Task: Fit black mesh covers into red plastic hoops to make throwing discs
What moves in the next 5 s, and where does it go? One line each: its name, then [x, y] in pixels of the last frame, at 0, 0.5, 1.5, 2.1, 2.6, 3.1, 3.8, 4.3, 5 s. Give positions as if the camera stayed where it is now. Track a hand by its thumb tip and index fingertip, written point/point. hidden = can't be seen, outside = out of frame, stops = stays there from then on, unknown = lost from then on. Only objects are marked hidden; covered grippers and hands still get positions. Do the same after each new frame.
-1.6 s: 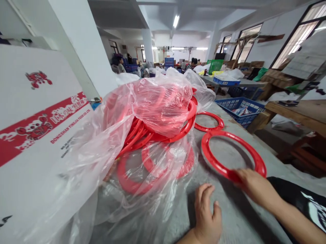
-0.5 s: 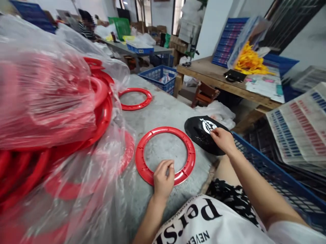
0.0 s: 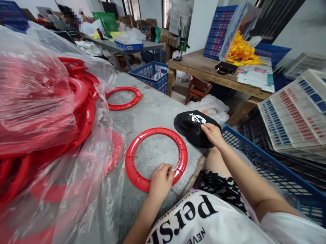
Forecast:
red plastic hoop: [156, 159] [156, 159] [156, 159] [156, 159] [156, 159] [156, 159] [161, 167] [154, 180] [164, 178]
black mesh cover with white logo: [197, 127] [159, 162] [155, 174] [149, 181] [153, 161] [152, 177] [150, 192] [147, 180] [158, 162]
black mesh cover with white logo: hidden [185, 141] [196, 127] stops
left hand: [172, 169]/[174, 167] [151, 160]/[160, 151] [139, 158]/[147, 153] [136, 159]/[144, 149] [130, 156]/[141, 146] [132, 160]/[153, 155] [141, 163]/[141, 170] [154, 170]/[156, 163] [150, 151]/[149, 153]
right hand: [200, 125]/[201, 131] [173, 171]/[166, 169] [195, 139]/[194, 140] [159, 167]/[158, 159] [159, 154]/[169, 153] [163, 156]/[173, 159] [166, 179]/[173, 177] [155, 173]/[161, 174] [154, 148]/[154, 148]

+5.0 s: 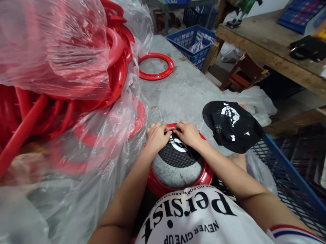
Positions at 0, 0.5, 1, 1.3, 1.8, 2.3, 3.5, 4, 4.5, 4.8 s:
red plastic hoop: [177, 163] [177, 161] [177, 161] [177, 161] [177, 160] [177, 161] [175, 153] stops
black mesh cover with white logo: [178, 148] [177, 147] [178, 148] [178, 148] [178, 148] [178, 148] [173, 140] [172, 146] stops
left hand: [170, 132]/[168, 133] [166, 128]/[167, 130] [165, 128]/[167, 131] [166, 129]/[167, 131] [165, 129]/[167, 132] [164, 128]/[166, 132] [178, 161]/[178, 147] [169, 157]/[172, 156] [164, 164]/[167, 161] [178, 172]/[181, 164]
right hand: [174, 130]/[175, 130] [172, 127]/[174, 128] [173, 126]/[174, 129] [174, 127]/[175, 130] [174, 127]/[175, 129] [176, 126]/[175, 129] [183, 154]/[183, 154] [189, 157]/[188, 152] [185, 162]/[183, 164] [184, 166]/[181, 168]

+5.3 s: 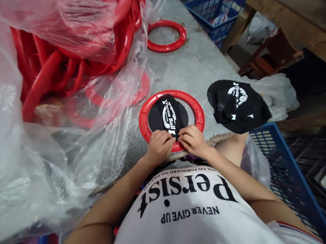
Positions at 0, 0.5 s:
right hand: [180, 138]/[179, 141] [182, 142]/[183, 146]

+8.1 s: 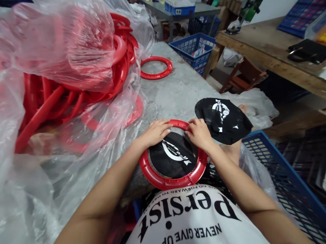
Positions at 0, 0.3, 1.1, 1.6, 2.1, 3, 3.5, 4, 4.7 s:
red plastic hoop: [174, 155] [175, 154] [180, 147] [181, 147] [181, 148] [180, 148] [179, 148] [179, 149] [174, 132]
black mesh cover with white logo: [173, 153] [175, 153] [179, 145] [180, 145] [180, 145] [178, 144] [178, 143] [177, 143] [173, 129]
left hand: [169, 130]/[172, 126] [166, 133]/[166, 130] [175, 127]/[176, 123] [174, 127]/[173, 125] [177, 125]/[176, 122] [170, 119]/[171, 122] [170, 119]/[171, 121] [170, 119]/[171, 121] [166, 113]/[170, 113]
right hand: [186, 133]/[187, 132] [191, 137]/[191, 135] [181, 123]/[179, 123] [180, 125]/[177, 123] [179, 124]/[181, 124] [176, 118]/[177, 121] [177, 117]/[177, 120] [178, 116]/[177, 119] [186, 144]/[184, 141]

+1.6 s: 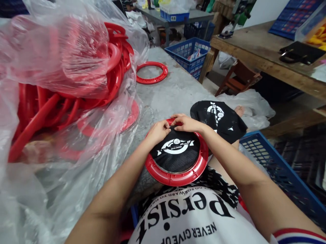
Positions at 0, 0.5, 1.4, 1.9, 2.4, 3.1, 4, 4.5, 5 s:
red plastic hoop: [176, 151] [177, 152] [175, 152] [175, 152] [175, 152] [169, 136] stops
black mesh cover with white logo: [176, 148] [176, 149] [175, 147] [174, 147] [173, 147] [169, 133] stops
left hand: [169, 131]/[168, 129] [173, 129]/[172, 126] [166, 123]/[167, 125] [166, 123]/[167, 125] [166, 123]/[167, 124] [161, 117]/[165, 118] [169, 149]/[170, 147] [172, 152]/[171, 144] [171, 148]/[172, 149]
right hand: [175, 129]/[172, 127] [175, 128]/[177, 127] [172, 122]/[173, 124] [172, 121]/[173, 124] [173, 120]/[173, 122] [181, 147]/[180, 145] [178, 147]/[180, 148] [175, 142]/[177, 144] [177, 149]/[176, 148]

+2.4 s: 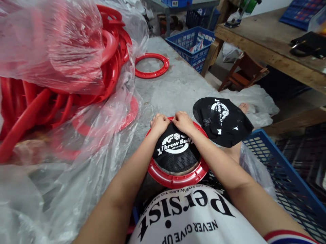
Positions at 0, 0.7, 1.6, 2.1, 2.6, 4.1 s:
red plastic hoop: [177, 152] [170, 136] stops
black mesh cover with white logo: [175, 146] [170, 133] [168, 132] [167, 131] [168, 133] [168, 134]
left hand: [167, 121]/[168, 123] [162, 116]/[166, 116] [170, 149]/[171, 147] [174, 153]/[173, 145] [173, 149]/[174, 150] [172, 161]/[176, 162]
right hand: [175, 118]/[174, 120] [183, 147]/[182, 145] [180, 147]/[181, 148] [177, 142]/[179, 144] [179, 150]/[178, 149] [181, 156]/[180, 159]

